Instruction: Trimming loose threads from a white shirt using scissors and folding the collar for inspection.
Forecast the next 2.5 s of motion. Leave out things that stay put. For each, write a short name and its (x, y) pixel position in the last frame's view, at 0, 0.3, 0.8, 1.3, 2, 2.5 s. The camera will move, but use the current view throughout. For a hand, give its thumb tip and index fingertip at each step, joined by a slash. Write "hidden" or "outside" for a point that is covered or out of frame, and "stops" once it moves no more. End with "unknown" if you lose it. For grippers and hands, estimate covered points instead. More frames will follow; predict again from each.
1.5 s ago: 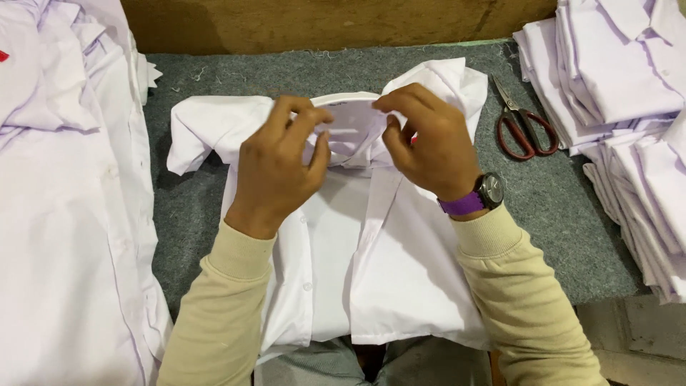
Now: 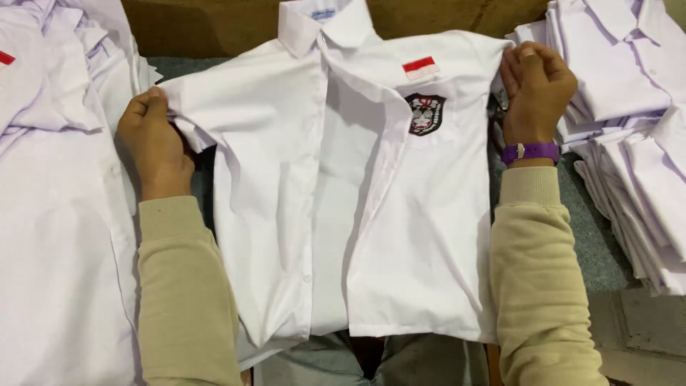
white short-sleeved shirt with flag patch and pocket badge: (348, 180) (344, 194) stops
left hand: (157, 93)/(168, 102) (202, 103)/(184, 75) (384, 223)/(364, 216) (359, 263)/(344, 277) (358, 267)/(361, 281) (363, 251)/(352, 269)
right hand: (520, 50)/(518, 47) (475, 75)/(467, 67) (362, 138)/(351, 133) (476, 83)/(480, 67) (511, 51)/(518, 28) (514, 70)/(530, 36)

